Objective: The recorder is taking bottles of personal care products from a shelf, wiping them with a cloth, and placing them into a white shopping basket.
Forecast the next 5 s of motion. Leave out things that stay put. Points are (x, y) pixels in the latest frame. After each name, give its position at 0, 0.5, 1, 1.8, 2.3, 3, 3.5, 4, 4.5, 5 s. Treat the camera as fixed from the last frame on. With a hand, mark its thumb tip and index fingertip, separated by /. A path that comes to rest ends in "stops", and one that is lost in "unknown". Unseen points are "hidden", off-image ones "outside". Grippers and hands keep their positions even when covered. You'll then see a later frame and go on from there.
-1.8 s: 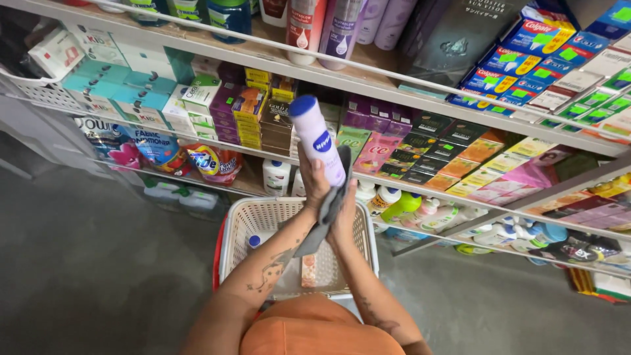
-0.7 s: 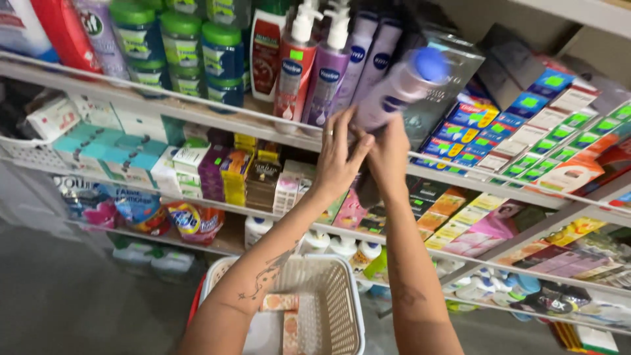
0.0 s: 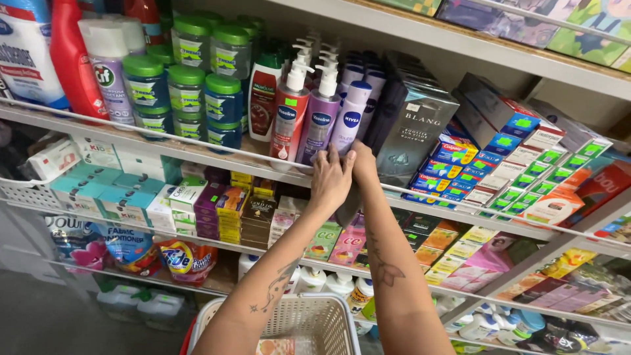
gray cleaning cloth: (348, 207) (343, 207) (344, 206) (345, 204) (306, 273) outside (266, 351) (269, 270) (302, 240) (302, 245)
lilac Nivea spray can: (349, 120) (348, 117) (348, 114) (348, 112) (338, 139) stops
lilac Nivea spray can: hidden hidden hidden hidden hidden hidden (240, 352) (267, 315) (299, 296) (299, 271)
left hand: (354, 156)/(331, 145) (353, 145)/(336, 149) (353, 141)/(337, 145) (352, 139)/(337, 145) (352, 162)/(343, 160) (238, 337)/(248, 341) (258, 348)/(248, 341) (271, 294)/(265, 289) (290, 259)/(292, 251) (281, 248)/(295, 250)
right hand: (343, 151)/(349, 149) (341, 151)/(346, 154) (345, 144)/(347, 151) (342, 147)/(347, 153) (355, 160)/(357, 164) (246, 336)/(250, 322) (262, 349)/(258, 335) (275, 280)/(269, 261) (304, 252)/(310, 227) (296, 266)/(312, 236)

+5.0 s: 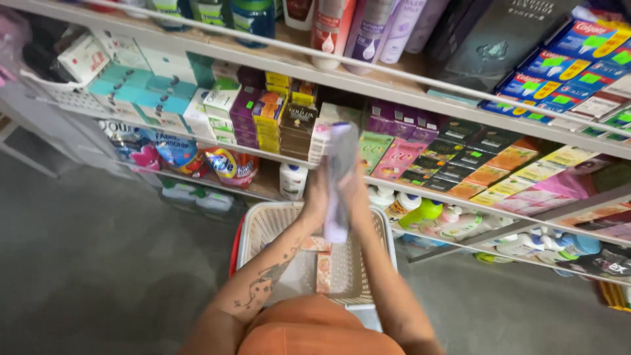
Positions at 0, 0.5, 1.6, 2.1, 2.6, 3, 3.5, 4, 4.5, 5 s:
gray cleaning cloth: (343, 163) (368, 161) (346, 229) (347, 157) (369, 162) (357, 203) (330, 207) (341, 210) (364, 187) (370, 208)
lilac Nivea spray can: (338, 187) (344, 213) (330, 167) (341, 201) (352, 179) (368, 160) (352, 147) (347, 140) (344, 152) (353, 126)
left hand: (320, 164)/(335, 166) (338, 180)/(342, 176) (322, 158)/(329, 153) (336, 163)/(342, 156) (333, 155)/(347, 151) (346, 170)/(353, 162) (338, 163)/(344, 155) (332, 157)/(337, 146) (337, 164)/(347, 149) (343, 137)/(344, 113)
right hand: (337, 185)/(355, 152) (373, 160)/(393, 137) (362, 211)/(359, 205) (359, 160)/(376, 134) (358, 173)/(364, 159) (356, 199)/(370, 179) (327, 207)/(348, 175) (338, 207)/(360, 182) (363, 179)/(360, 165) (373, 189)/(385, 159)

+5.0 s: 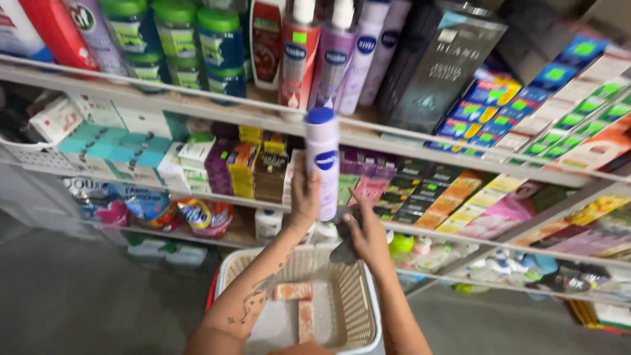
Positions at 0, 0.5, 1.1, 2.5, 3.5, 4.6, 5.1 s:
gray cleaning cloth: (345, 237) (372, 145) (361, 144) (367, 142) (362, 161) hidden hidden
lilac Nivea spray can: (322, 164) (400, 62) (387, 65) (388, 55) (392, 52) hidden hidden
left hand: (315, 173)/(314, 153) (389, 107)/(372, 66) (374, 105)/(362, 90) (369, 99)/(363, 105) (373, 88)/(365, 118) (253, 307)/(241, 301) (250, 310)/(249, 309)
right hand: (346, 219)/(354, 191) (379, 115)/(397, 96) (375, 116)/(381, 123) (375, 118)/(379, 101) (377, 118)/(379, 101) (266, 319)/(262, 314) (259, 326)/(254, 318)

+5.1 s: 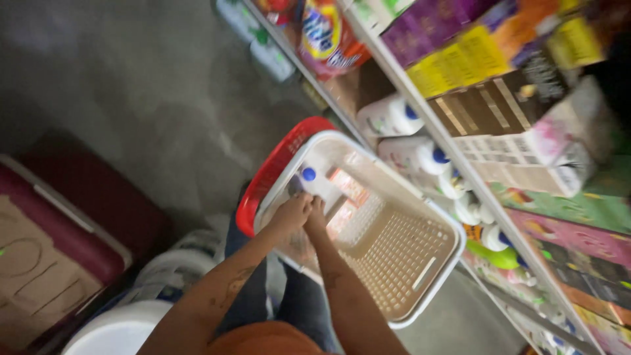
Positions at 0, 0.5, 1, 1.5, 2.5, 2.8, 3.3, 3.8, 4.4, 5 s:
gray cleaning cloth: hidden (410, 219) (591, 239) outside (428, 255) (549, 285) (512, 266) (618, 286) (601, 268) (621, 343)
lilac Nivea spray can: (296, 189) (370, 207) (459, 255) (500, 267) (575, 280) (526, 224) (523, 201) (538, 273) (528, 269) outside
left hand: (310, 204)/(309, 200) (374, 224)/(375, 193) (481, 243)/(477, 224) (525, 259)/(531, 232) (566, 312)/(561, 246) (545, 230)/(535, 200) (529, 199)/(523, 190) (553, 270)/(542, 245) (509, 259)/(475, 261) (607, 341)/outside
right hand: (300, 209)/(300, 198) (424, 206)/(429, 189) (561, 253)/(629, 243) outside (492, 239)/(471, 215) (558, 293)/(532, 260) (503, 287)/(554, 253) (617, 295)/outside outside/(621, 255) outside

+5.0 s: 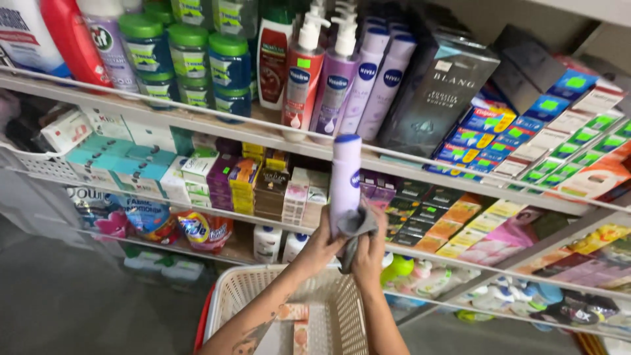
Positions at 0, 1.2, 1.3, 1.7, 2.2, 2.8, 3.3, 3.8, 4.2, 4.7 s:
gray cleaning cloth: (356, 229) (360, 146) (361, 153) (361, 166) (361, 172) (289, 294) (287, 277) (285, 259) (283, 266) (296, 238)
lilac Nivea spray can: (346, 182) (373, 87) (373, 85) (367, 82) (370, 85) hidden hidden hidden (374, 87) (374, 87)
lilac Nivea spray can: hidden hidden hidden hidden hidden hidden hidden (269, 296) (296, 215) (322, 204)
left hand: (346, 233)/(335, 202) (353, 122)/(346, 104) (352, 123)/(344, 109) (350, 124)/(342, 114) (351, 126)/(343, 120) (258, 273)/(264, 279) (264, 319)/(258, 314) (283, 295)/(275, 280) (290, 230)/(304, 233) (316, 219)/(319, 210)
right hand: (366, 228)/(364, 207) (353, 127)/(371, 121) (353, 127)/(372, 123) (353, 130)/(369, 120) (353, 132)/(371, 123) (296, 258)/(297, 262) (257, 323)/(254, 307) (299, 267)/(289, 255) (292, 278)/(287, 257) (312, 251)/(323, 219)

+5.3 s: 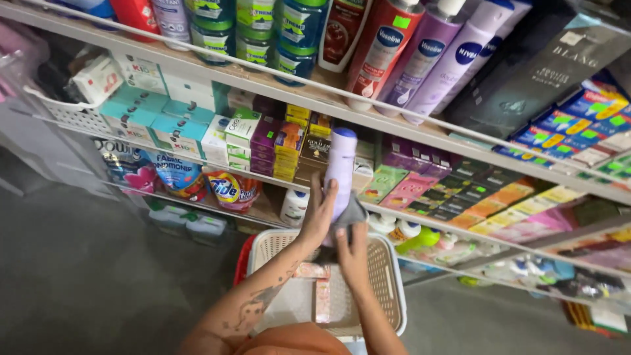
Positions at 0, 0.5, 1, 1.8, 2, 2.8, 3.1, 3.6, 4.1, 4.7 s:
gray cleaning cloth: (347, 219) (323, 225) (366, 256) (403, 242) (417, 183) (503, 164) (496, 131) (479, 129) (465, 139) (462, 138)
lilac Nivea spray can: (339, 177) (331, 175) (380, 200) (385, 203) (396, 243) (530, 133) (504, 89) (493, 85) (498, 77) (492, 73)
left hand: (334, 185)/(332, 174) (319, 179)/(329, 179) (389, 219)/(368, 184) (393, 197)/(388, 186) (399, 207)/(403, 189) (511, 163)/(532, 108) (500, 120)/(495, 77) (478, 120)/(469, 93) (480, 120)/(471, 95) (459, 118)/(455, 104)
right hand: (342, 227)/(348, 218) (323, 234)/(335, 214) (370, 235)/(370, 216) (403, 247)/(405, 226) (430, 191)/(435, 161) (496, 161)/(519, 142) (491, 135)/(514, 116) (469, 141)/(487, 133) (456, 148)/(472, 135) (446, 151)/(460, 134)

